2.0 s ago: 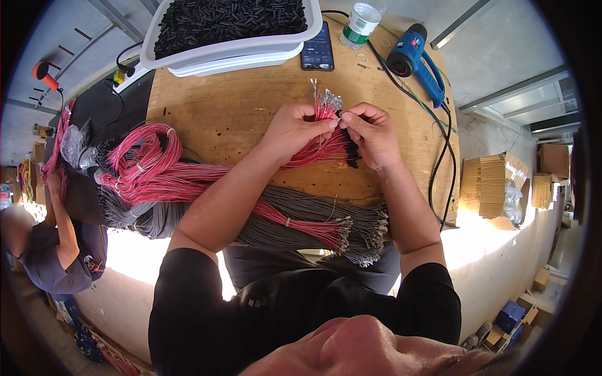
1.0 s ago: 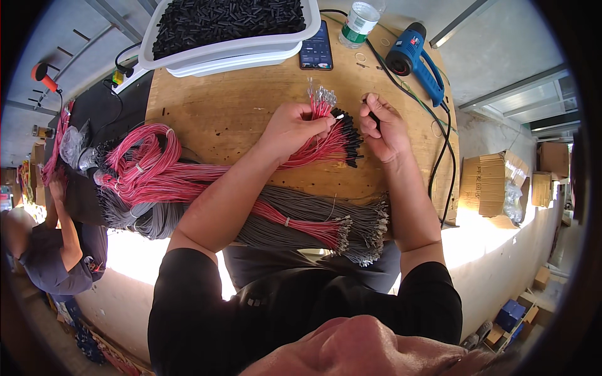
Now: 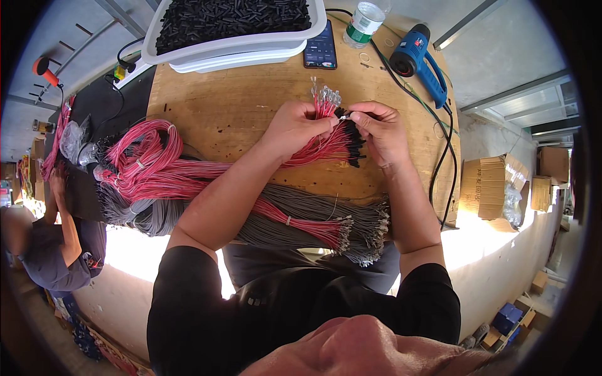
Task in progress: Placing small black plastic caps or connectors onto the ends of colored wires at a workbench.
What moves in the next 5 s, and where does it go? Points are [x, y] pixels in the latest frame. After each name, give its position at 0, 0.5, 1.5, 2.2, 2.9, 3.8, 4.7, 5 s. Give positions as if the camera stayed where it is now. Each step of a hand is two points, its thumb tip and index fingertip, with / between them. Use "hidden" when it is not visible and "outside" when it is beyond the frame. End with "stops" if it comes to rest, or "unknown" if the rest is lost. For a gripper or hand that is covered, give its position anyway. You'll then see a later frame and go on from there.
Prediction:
bundle of red wires with metal terminals: [325, 110] [326, 111] [325, 112] [329, 113] [327, 112] [326, 108] [311, 107] [311, 107]
handful of small black caps: [371, 117] [370, 117] [370, 131] [379, 125] [374, 115] [385, 121] [369, 116] [372, 113]
left hand: [333, 123]/[333, 124] [333, 125]/[332, 126] [334, 122]/[331, 127] [337, 123]/[335, 122] [337, 125]/[335, 124] [334, 119]/[335, 119] [322, 117]/[322, 114] [321, 116]/[320, 114]
right hand: [354, 115]/[350, 108] [353, 114]/[351, 111] [360, 110]/[355, 112] [371, 102]/[369, 101] [359, 112]/[355, 110] [380, 99]/[371, 89] [371, 95]/[364, 92] [380, 91]/[368, 96]

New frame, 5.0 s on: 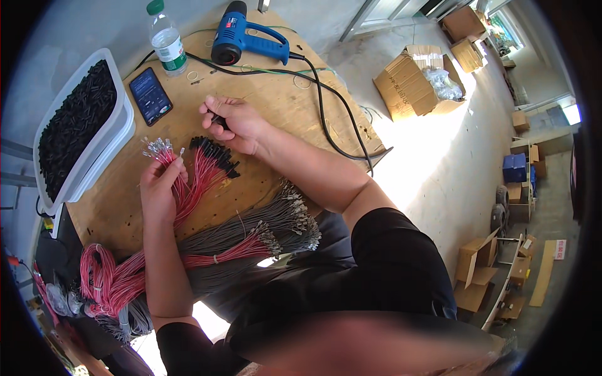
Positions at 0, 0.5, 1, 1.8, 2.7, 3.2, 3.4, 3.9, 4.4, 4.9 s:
bundle of red wires with metal terminals: [167, 159] [174, 152] [174, 152] [175, 153] [179, 153] stops
handful of small black caps: [219, 121] [222, 129] [226, 128] [213, 126] [212, 128] [211, 130] [213, 129] [217, 136] [219, 138] [220, 142]
left hand: [179, 160]/[179, 157] [186, 157]/[186, 152] [186, 157]/[187, 154] [187, 157]/[188, 156] [192, 158]/[193, 156] stops
right hand: [212, 98]/[205, 110] [208, 118]/[197, 117] [210, 122]/[196, 122] [200, 134]/[195, 130] [199, 138]/[195, 134] [199, 140]/[196, 137] [200, 138]/[198, 136] [204, 124]/[200, 130] [202, 129]/[199, 133] [201, 133]/[200, 137]

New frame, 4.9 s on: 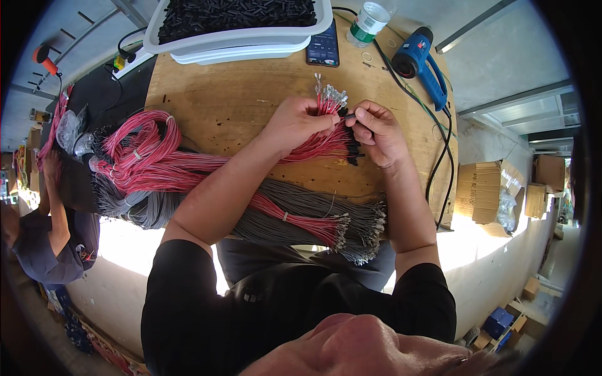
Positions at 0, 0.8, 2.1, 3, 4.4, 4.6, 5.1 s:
handful of small black caps: [369, 130] [376, 128] [374, 115] hidden [371, 115] stops
right hand: [361, 110]/[355, 112] [369, 101]/[364, 100] [354, 114]/[351, 110] stops

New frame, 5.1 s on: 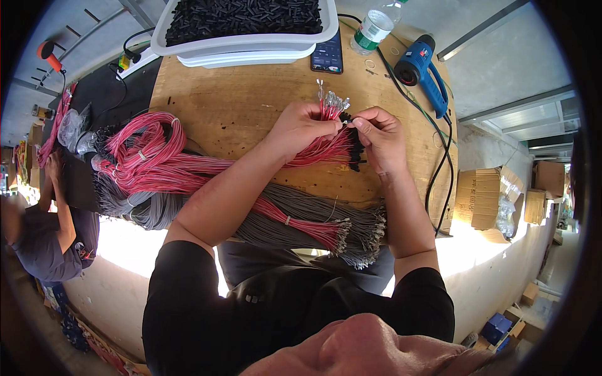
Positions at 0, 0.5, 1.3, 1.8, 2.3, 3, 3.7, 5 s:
bundle of red wires with metal terminals: [329, 113] [329, 112] [331, 114] [331, 115] [331, 114] [338, 121] [331, 115] [328, 112]
handful of small black caps: [373, 123] [377, 122] [371, 136] [371, 137] [379, 128] [383, 123] [385, 118] [379, 124]
right hand: [358, 120]/[356, 116] [366, 114]/[362, 112] [366, 115]/[360, 116] [363, 117]/[357, 117] [376, 107]/[370, 110] [362, 116]/[357, 110] [389, 102]/[379, 97] [377, 108]/[370, 97]

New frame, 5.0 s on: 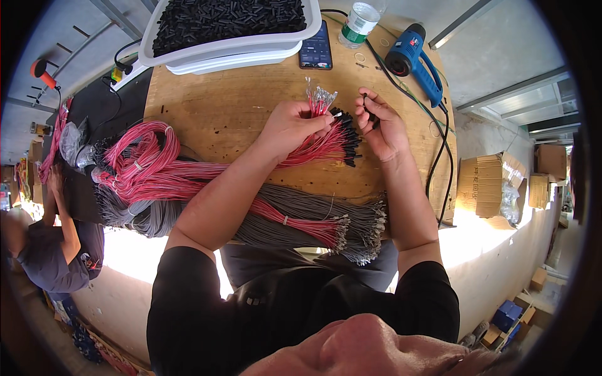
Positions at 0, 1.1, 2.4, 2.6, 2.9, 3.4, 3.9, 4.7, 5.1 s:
handful of small black caps: [373, 118] [365, 114] [368, 118] [367, 115] [364, 126] [363, 130] [371, 121] hidden hidden
right hand: [369, 101]/[361, 90] [351, 114]/[349, 108] [348, 120]/[348, 114] [354, 117]/[351, 106] [358, 107]/[350, 108] [354, 110]/[347, 109] [365, 101]/[359, 102] [356, 110]/[352, 102] [357, 108]/[355, 106]

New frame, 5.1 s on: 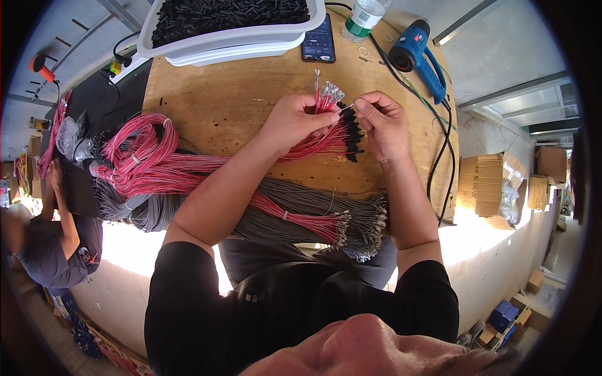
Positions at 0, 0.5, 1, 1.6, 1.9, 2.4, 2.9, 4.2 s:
right hand: [360, 103]/[358, 100] [350, 109]/[348, 106] [382, 94]/[376, 85] [383, 90]/[376, 88] [379, 91]/[370, 85] [382, 91]/[372, 87] [361, 103]/[356, 95] [353, 112]/[351, 105]

